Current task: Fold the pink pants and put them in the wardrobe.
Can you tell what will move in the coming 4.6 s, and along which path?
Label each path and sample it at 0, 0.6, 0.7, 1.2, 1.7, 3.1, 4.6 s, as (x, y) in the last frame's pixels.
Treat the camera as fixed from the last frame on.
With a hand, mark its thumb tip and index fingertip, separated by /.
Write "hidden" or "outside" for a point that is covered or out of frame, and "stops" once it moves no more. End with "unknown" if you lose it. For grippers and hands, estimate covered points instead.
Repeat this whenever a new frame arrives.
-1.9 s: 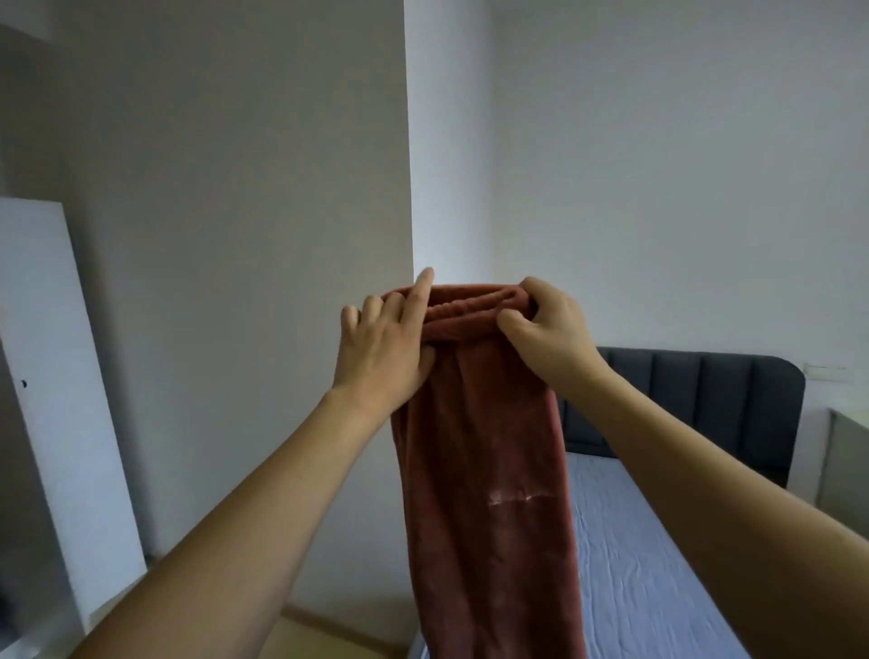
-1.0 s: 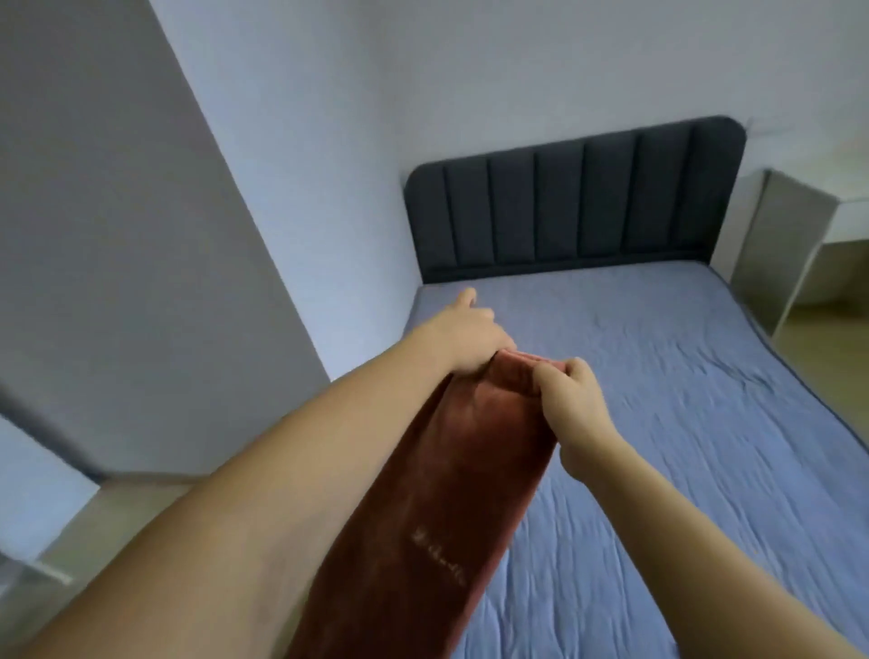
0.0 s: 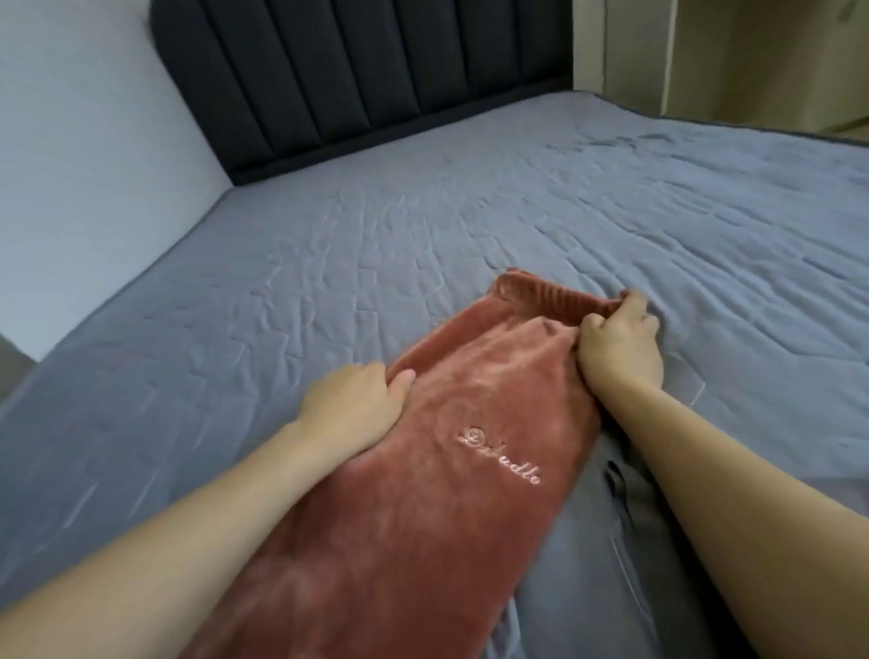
pink velvet pants: (407, 510) outside outside (213, 654) outside outside outside
left hand: (408, 372)/(377, 380) (154, 608)/(163, 608) (171, 585)/(193, 586) (199, 504)/(181, 530) outside outside outside
right hand: (604, 320)/(625, 298) (380, 518)/(437, 448) (329, 558)/(391, 477) (265, 554)/(326, 474) outside outside outside

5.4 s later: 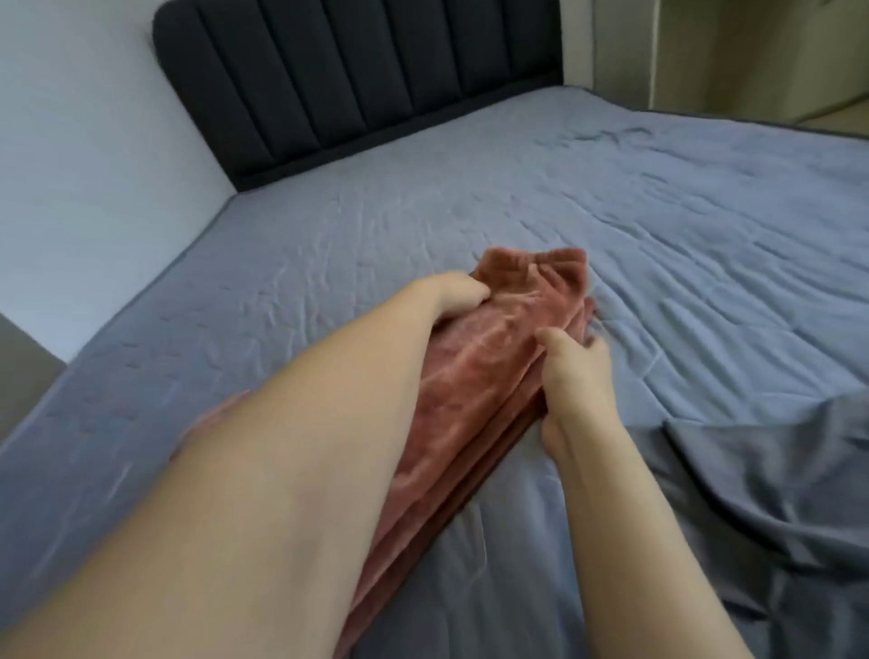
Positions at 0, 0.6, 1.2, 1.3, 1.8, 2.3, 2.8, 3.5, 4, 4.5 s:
pink velvet pants: (468, 401) (378, 441) (337, 570) (355, 607) (433, 454) (487, 450) hidden hidden hidden hidden
left hand: (482, 292)/(473, 300) (194, 498)/(196, 509) outside/(93, 596) outside/(120, 574) (304, 412)/(305, 365) (420, 377)/(424, 388) unknown
right hand: (537, 330)/(553, 318) outside/(236, 648) outside outside (491, 278)/(498, 306) (489, 331)/(529, 362) unknown

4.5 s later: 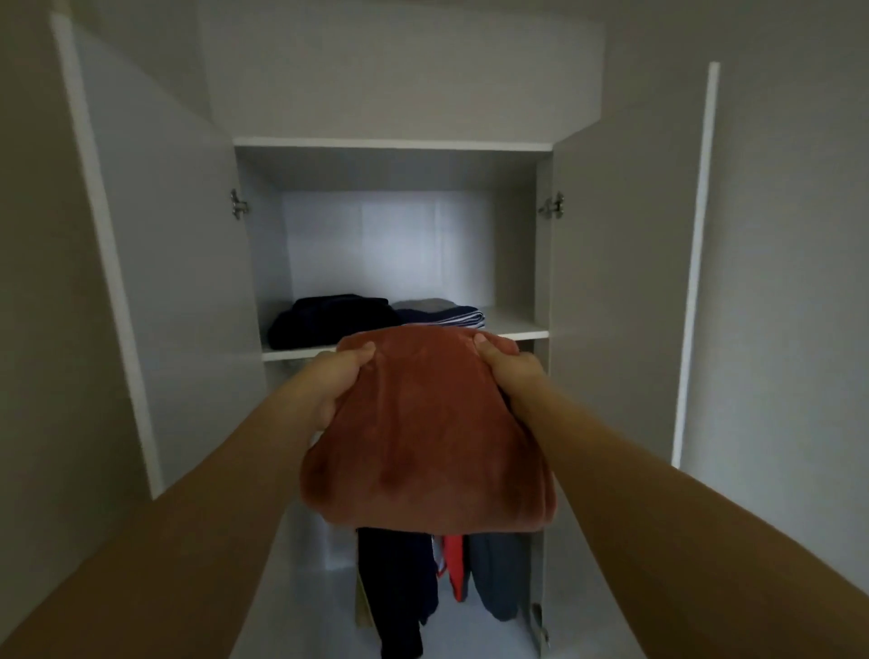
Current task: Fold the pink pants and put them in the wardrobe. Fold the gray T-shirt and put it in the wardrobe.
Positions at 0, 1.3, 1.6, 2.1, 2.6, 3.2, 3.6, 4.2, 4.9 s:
pink velvet pants: (426, 432) (339, 240) (337, 250) (335, 265) (333, 278) (322, 278) hidden hidden hidden
left hand: (379, 343)/(382, 363) (315, 235)/(315, 241) unknown
right hand: (472, 334)/(485, 350) (356, 246)/(354, 245) unknown

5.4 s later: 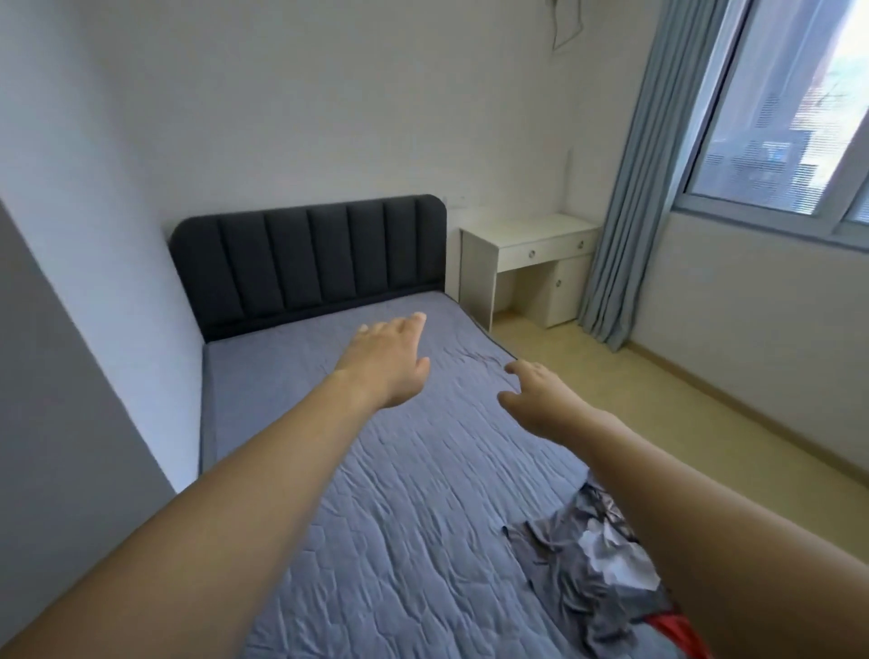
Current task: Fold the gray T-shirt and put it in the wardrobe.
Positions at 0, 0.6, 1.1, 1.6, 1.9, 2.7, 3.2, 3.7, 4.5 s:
gray printed T-shirt: (597, 571) (597, 571) (595, 585) (596, 572) (570, 567) (361, 570) (356, 571) (375, 571) (396, 591)
left hand: (425, 355)/(417, 308) (609, 407)/(595, 393) (609, 490)/(593, 482) (566, 469)/(570, 469) (520, 465)/(528, 471) (315, 551)/(288, 550) (341, 596)/(320, 588) (380, 657)/(374, 637) unknown
right hand: (501, 390)/(506, 362) (688, 428)/(685, 421) (644, 523)/(649, 522) (646, 506)/(651, 513) (585, 507)/(592, 502) (390, 530)/(400, 503) (398, 575)/(406, 550) (455, 581)/(459, 589) (380, 645)/(377, 619)

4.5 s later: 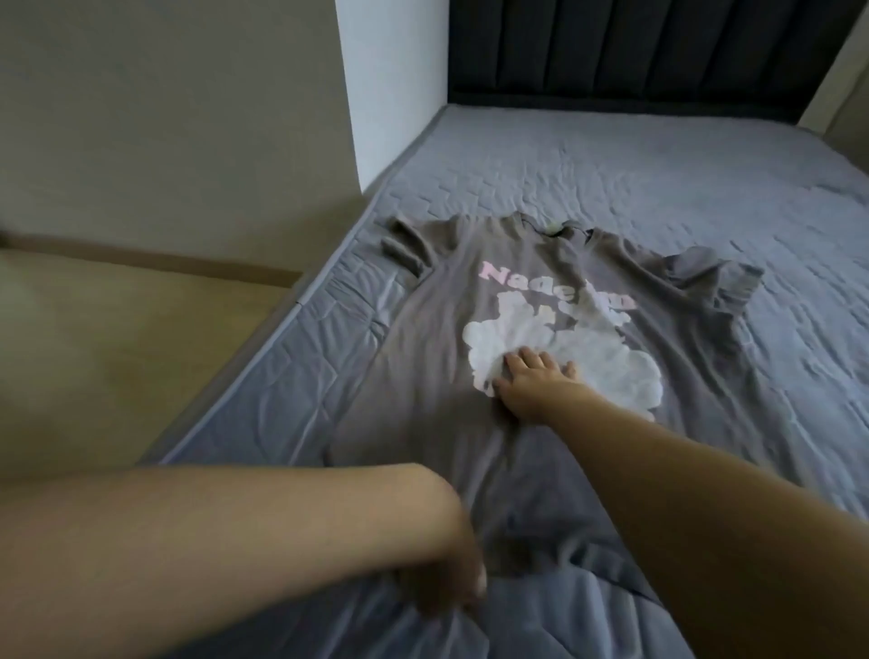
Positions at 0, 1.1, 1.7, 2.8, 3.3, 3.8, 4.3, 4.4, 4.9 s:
gray printed T-shirt: (543, 374) (549, 352) (522, 364) (544, 343) (534, 346) (532, 363) (515, 349) (516, 348) (532, 343)
right hand: (493, 375)/(504, 353) (827, 299)/(829, 297) (506, 283)/(511, 262) (617, 243)/(620, 237) (574, 245)/(580, 232) (565, 264)/(573, 246) (462, 258)/(461, 244) (462, 258)/(463, 243) (546, 276)/(545, 255)

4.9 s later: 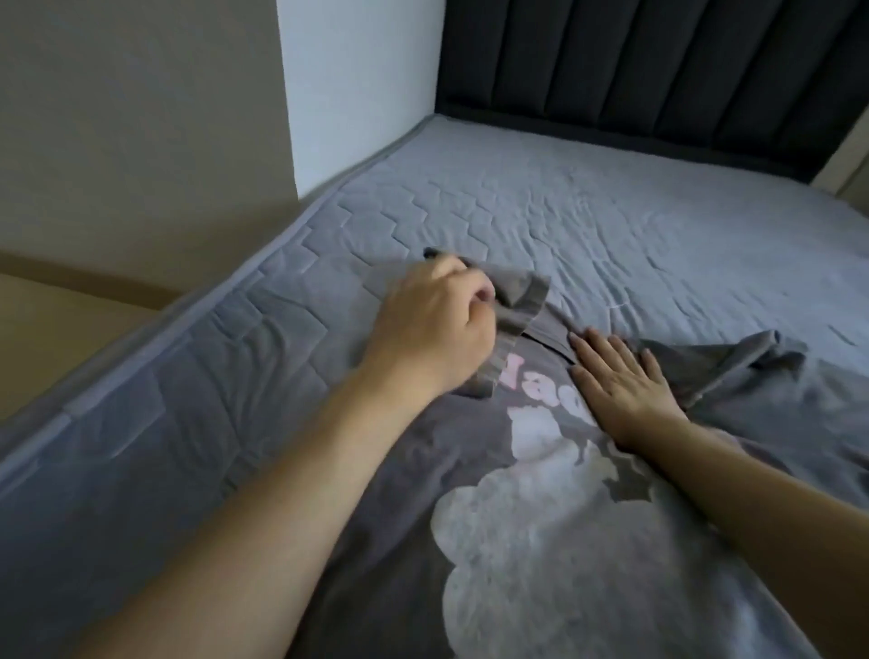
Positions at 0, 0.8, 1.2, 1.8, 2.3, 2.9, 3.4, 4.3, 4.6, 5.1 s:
gray printed T-shirt: (570, 523) (530, 523) (530, 524) (597, 571) (756, 588) (701, 585) (640, 587) outside outside (714, 553)
left hand: (477, 291)/(492, 282) (428, 253)/(440, 261) (461, 263)/(457, 231) (562, 366)/(529, 324) outside (724, 298)/(704, 322) (727, 433)/(708, 381) outside outside (380, 274)/(322, 260)
right hand: (579, 366)/(575, 329) (581, 364)/(578, 329) (581, 365)/(578, 330) (777, 404)/(761, 382) outside outside (856, 538)/(830, 469) unknown

